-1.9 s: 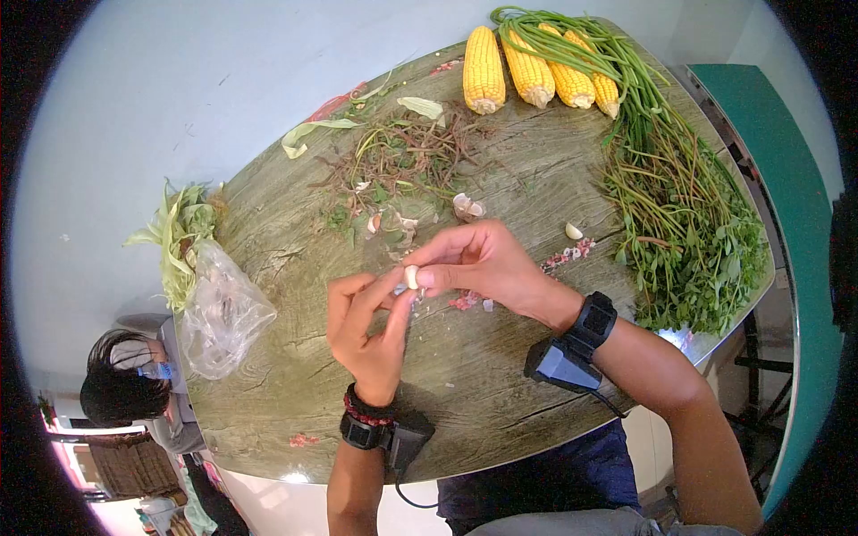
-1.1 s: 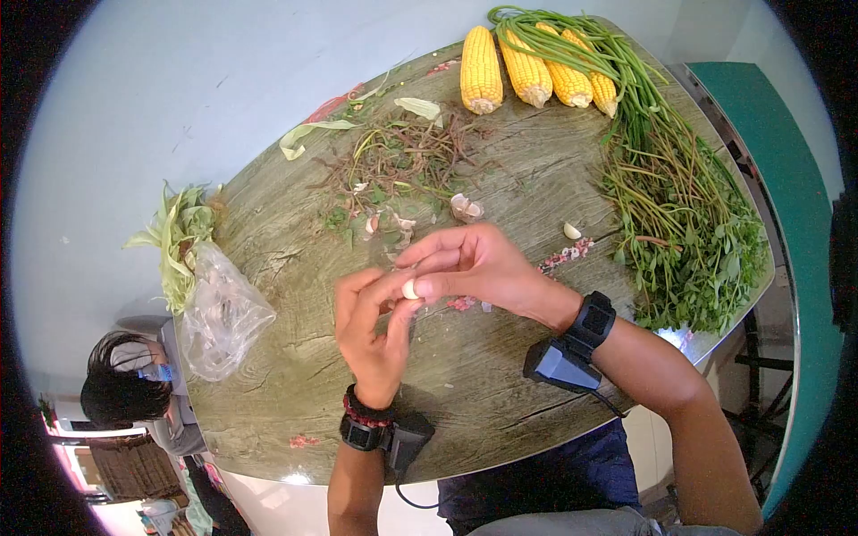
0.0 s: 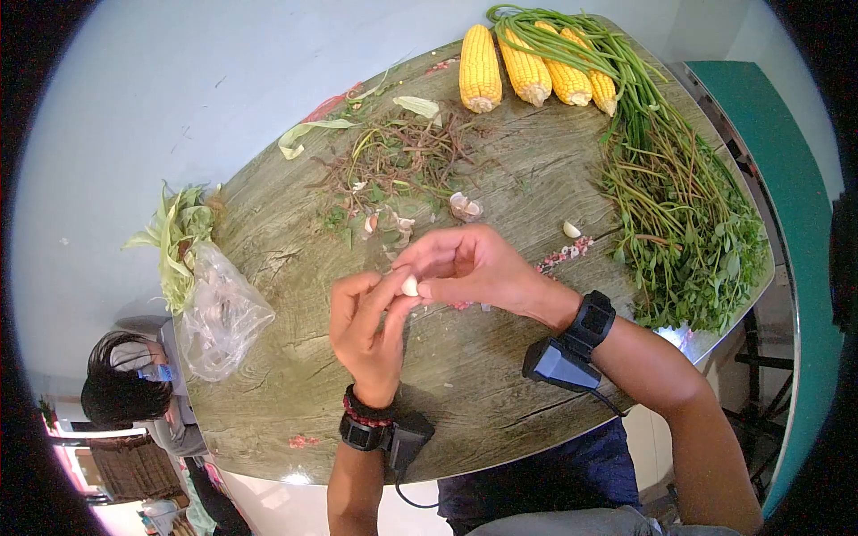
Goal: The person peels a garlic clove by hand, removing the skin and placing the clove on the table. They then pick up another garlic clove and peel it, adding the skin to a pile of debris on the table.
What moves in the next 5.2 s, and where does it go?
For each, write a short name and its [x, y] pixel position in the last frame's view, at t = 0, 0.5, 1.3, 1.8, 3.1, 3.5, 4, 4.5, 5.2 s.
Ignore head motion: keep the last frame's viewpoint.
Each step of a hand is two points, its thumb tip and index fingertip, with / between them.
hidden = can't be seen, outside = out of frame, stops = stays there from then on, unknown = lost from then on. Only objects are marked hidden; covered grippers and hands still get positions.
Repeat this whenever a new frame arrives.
left hand: [415, 296]/[403, 270] [417, 297]/[407, 270] [399, 289]/[391, 274] [398, 289]/[391, 273] [398, 285]/[393, 274] [400, 288]/[394, 276] [400, 288]/[394, 279] [394, 288]/[394, 281] [409, 298]/[394, 275]

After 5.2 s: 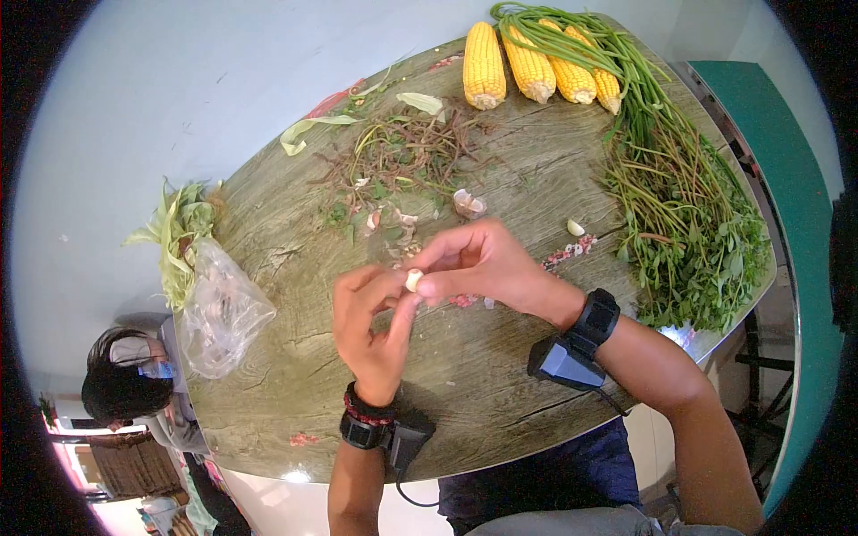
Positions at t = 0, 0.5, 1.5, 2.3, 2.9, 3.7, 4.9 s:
left hand: [412, 295]/[397, 273] [412, 297]/[401, 276] [405, 295]/[401, 287] [405, 294]/[399, 284] [402, 295]/[393, 290] [385, 289]/[389, 278] [406, 293]/[395, 277]

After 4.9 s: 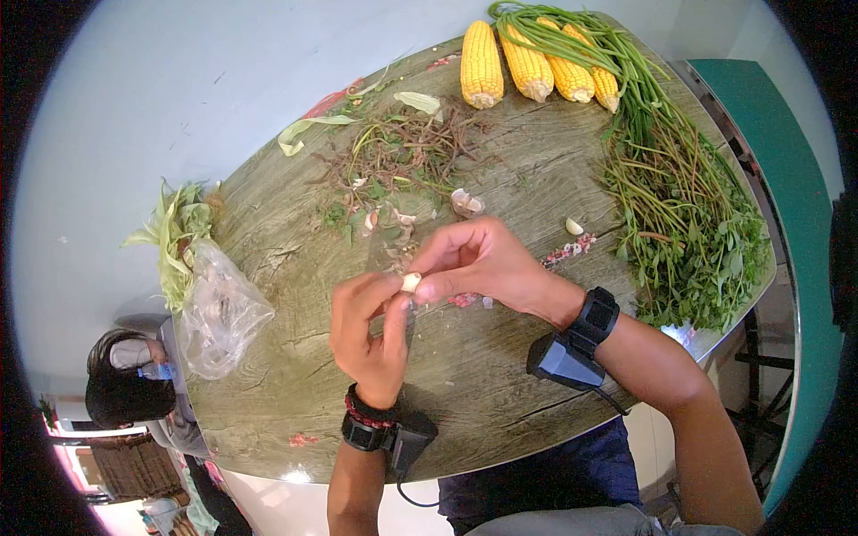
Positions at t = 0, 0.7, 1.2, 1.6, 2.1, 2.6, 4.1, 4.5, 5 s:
pale garlic clove: [412, 281] [411, 283] [408, 280] [412, 277] [411, 272] [415, 262] [417, 274] stops
right hand: [420, 293]/[413, 275] [420, 294]/[415, 277] [421, 291]/[414, 274] [417, 288]/[417, 276] [420, 286]/[418, 269] [424, 269]/[417, 253] [427, 273]/[420, 263] stops

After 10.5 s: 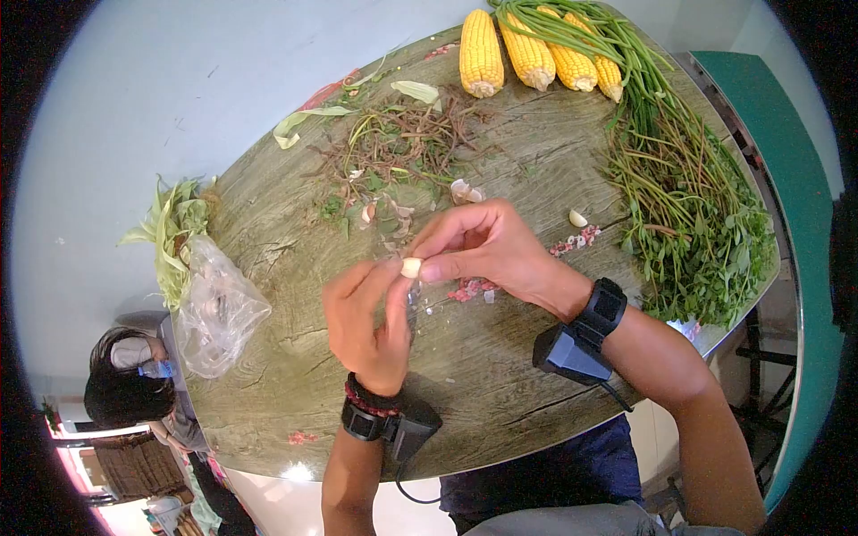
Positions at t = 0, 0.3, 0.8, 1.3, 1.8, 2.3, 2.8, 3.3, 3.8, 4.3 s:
right hand: [427, 275]/[420, 260] [425, 270]/[418, 257] [424, 272]/[420, 256] [420, 286]/[403, 258] [419, 284]/[405, 257] [426, 275]/[412, 245] stops

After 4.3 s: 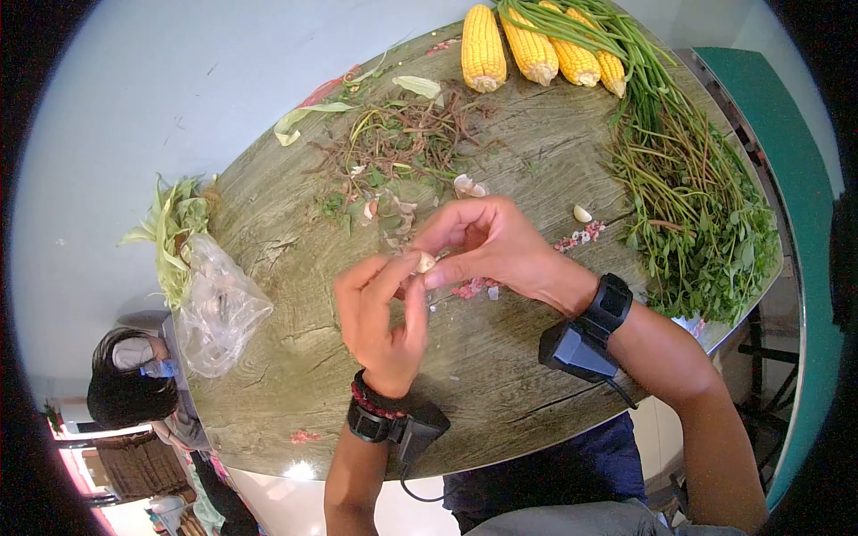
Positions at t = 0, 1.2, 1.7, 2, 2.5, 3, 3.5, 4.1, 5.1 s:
left hand: [408, 280]/[408, 259] [398, 277]/[394, 273] [411, 285]/[403, 270] [413, 284]/[403, 274] [401, 285]/[395, 272] [407, 278]/[401, 266] [406, 279]/[402, 264] [409, 280]/[403, 272] [404, 281]/[405, 274]
right hand: [428, 282]/[417, 248] [429, 275]/[413, 246] [430, 274]/[412, 240] [430, 277]/[414, 245] [430, 269]/[413, 249] stops

